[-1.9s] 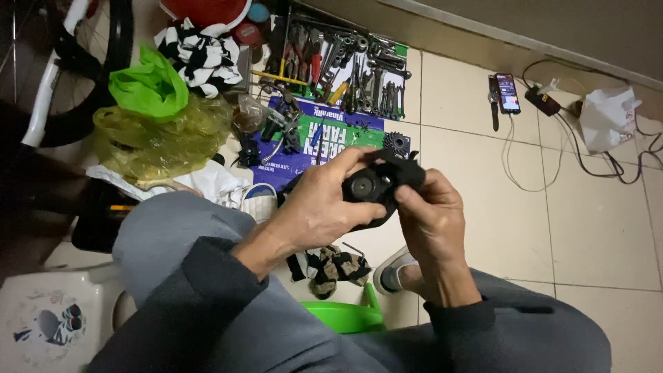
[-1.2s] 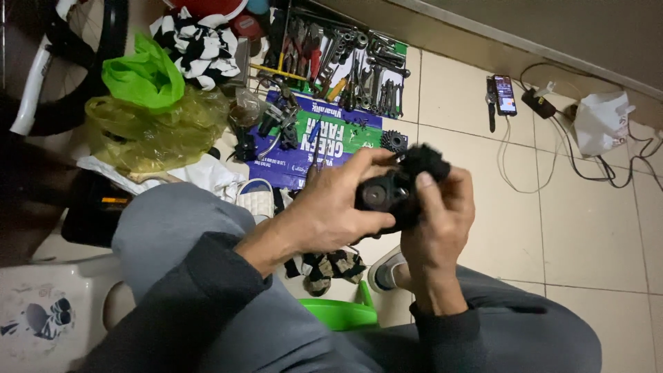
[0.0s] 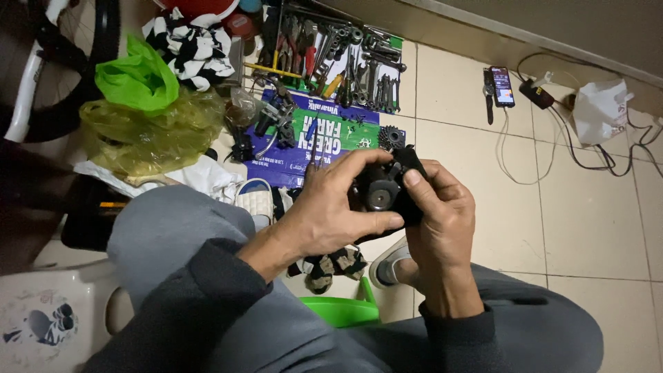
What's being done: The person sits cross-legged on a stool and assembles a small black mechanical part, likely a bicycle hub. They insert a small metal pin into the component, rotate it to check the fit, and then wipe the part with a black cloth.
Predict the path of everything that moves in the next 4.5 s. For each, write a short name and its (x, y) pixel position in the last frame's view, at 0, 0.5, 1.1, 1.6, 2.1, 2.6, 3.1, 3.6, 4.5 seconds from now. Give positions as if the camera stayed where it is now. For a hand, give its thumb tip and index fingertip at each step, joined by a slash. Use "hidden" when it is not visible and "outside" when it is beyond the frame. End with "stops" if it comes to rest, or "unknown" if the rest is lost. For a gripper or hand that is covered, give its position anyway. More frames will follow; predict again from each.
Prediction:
black cloth: (406, 197) (395, 213) (380, 229) (395, 222) (368, 236) (343, 250) stops
left hand: (396, 219)/(388, 156) (388, 210)/(389, 154) (393, 221)/(395, 179) (397, 215)/(396, 169) (392, 209)/(391, 161) (392, 212)/(392, 166) (398, 216)/(397, 169) stops
right hand: (408, 174)/(403, 176) (420, 177)/(405, 175) (409, 195)/(405, 189) (407, 192)/(393, 187) (402, 198)/(396, 195) (414, 185)/(398, 173) (412, 188)/(406, 179) (405, 195)/(406, 178) (408, 194)/(409, 176)

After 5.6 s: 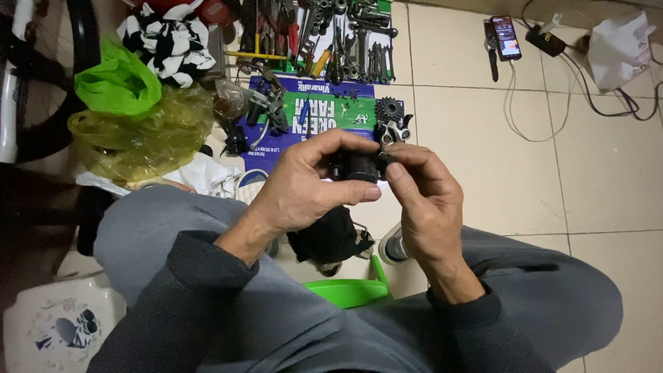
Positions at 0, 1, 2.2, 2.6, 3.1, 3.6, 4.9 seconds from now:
black mechanical bicycle part: (354, 166) (357, 166) (357, 168) (358, 167) (358, 166) (360, 159) (381, 146)
small metal pin with black cap: (383, 159) (386, 158) (385, 158) (386, 158) (386, 158) (387, 151) (404, 128)
left hand: (378, 194)/(376, 144) (380, 192)/(378, 140) (382, 194)/(380, 140) (380, 192)/(378, 139) (382, 192)/(380, 138) (385, 186)/(380, 133) (384, 107)/(394, 118)
right hand: (395, 166)/(393, 155) (393, 170)/(397, 151) (393, 169)/(397, 150) (393, 168)/(398, 148) (396, 167)/(397, 147) (393, 157)/(396, 138) (412, 130)/(413, 123)

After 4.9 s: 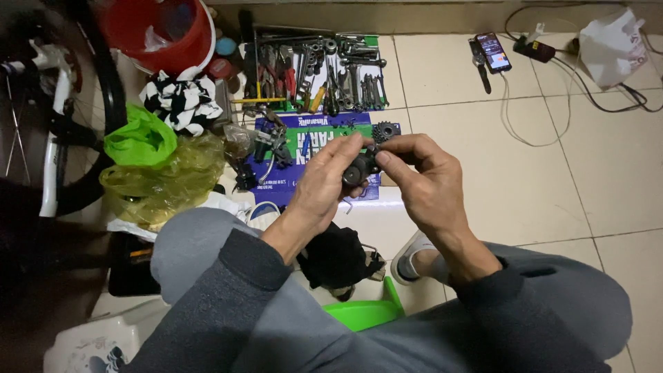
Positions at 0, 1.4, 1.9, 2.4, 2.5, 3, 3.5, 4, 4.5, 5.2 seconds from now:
left hand: (353, 136)/(367, 143) (370, 151)/(371, 145) (369, 150)/(371, 145) (369, 151)/(370, 145) (370, 152)/(370, 145) stops
right hand: (381, 152)/(382, 145) (390, 157)/(384, 151) (388, 159)/(386, 151) (390, 158)/(384, 155) (389, 160)/(386, 155) (390, 158)/(387, 153) (386, 164)/(388, 152) (391, 162)/(391, 153) stops

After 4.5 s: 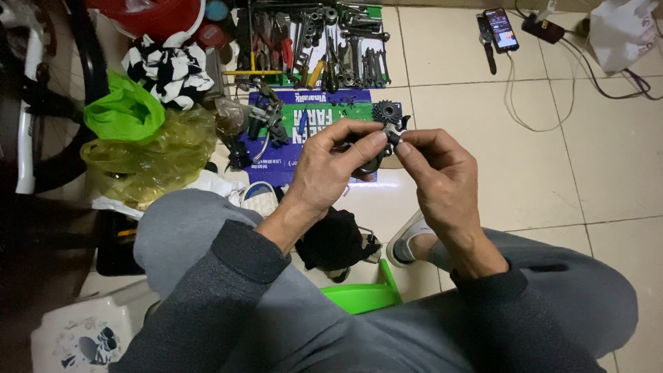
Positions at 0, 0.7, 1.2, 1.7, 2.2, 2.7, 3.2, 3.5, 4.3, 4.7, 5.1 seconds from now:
black mechanical bicycle part: (369, 160) (370, 159) (370, 160) (370, 160) (371, 160) (363, 173) (365, 179) stops
small metal pin with black cap: (397, 139) (396, 139) (396, 139) (397, 141) (392, 149) (393, 150) (392, 155) stops
left hand: (385, 135)/(383, 127) (386, 137)/(384, 126) (386, 136)/(383, 125) (386, 136)/(383, 125) (384, 135)/(384, 129) (378, 151)/(386, 143) (384, 155)/(389, 157) (383, 157)/(392, 155) (386, 158)/(393, 150) stops
right hand: (400, 146)/(399, 136) (401, 145)/(398, 138) (401, 144)/(397, 141) (397, 150)/(401, 137) (396, 156)/(396, 143) (401, 151)/(395, 145) (396, 159)/(395, 151) (400, 159)/(398, 153) stops

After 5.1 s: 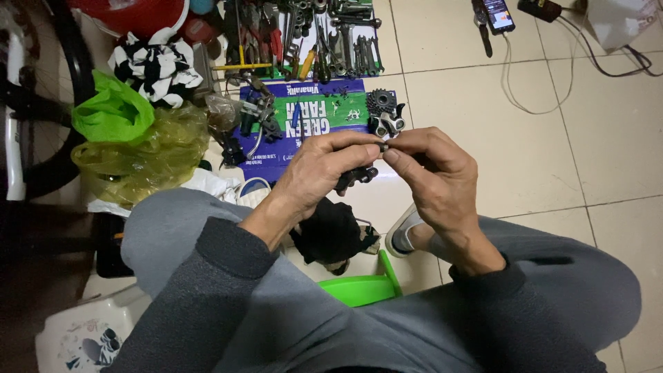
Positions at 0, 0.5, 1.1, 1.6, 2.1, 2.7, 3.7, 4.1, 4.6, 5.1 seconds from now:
right hand: (389, 152)/(391, 142) (385, 158)/(385, 141) (399, 153)/(388, 139) (393, 156)/(394, 140) (392, 157)/(394, 142) (397, 156)/(403, 139) (400, 153)/(402, 142) (395, 153)/(397, 143) (392, 155)/(395, 148) (385, 166)/(385, 147)

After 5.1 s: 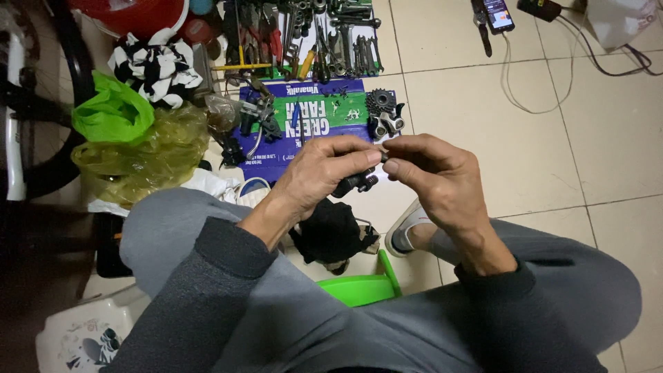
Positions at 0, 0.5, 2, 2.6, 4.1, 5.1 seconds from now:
black mechanical bicycle part: (351, 182) (353, 181) (326, 156) (289, 151) (252, 182) (275, 124)
black cloth: (328, 231) (328, 231) (328, 231) (328, 231) (321, 224) (330, 199)
small metal pin with black cap: (383, 156) (385, 158) (381, 153) (370, 150) (351, 124) (351, 124)
left hand: (380, 152)/(382, 149) (374, 148)/(379, 151) (321, 122)/(338, 130) (268, 127)/(298, 137) (224, 156)/(254, 162) (252, 106)/(268, 99)
right hand: (383, 165)/(383, 147) (392, 162)/(387, 145) (387, 155)/(383, 152) (376, 153)/(374, 151) (316, 191)/(329, 188) (340, 171)/(343, 176)

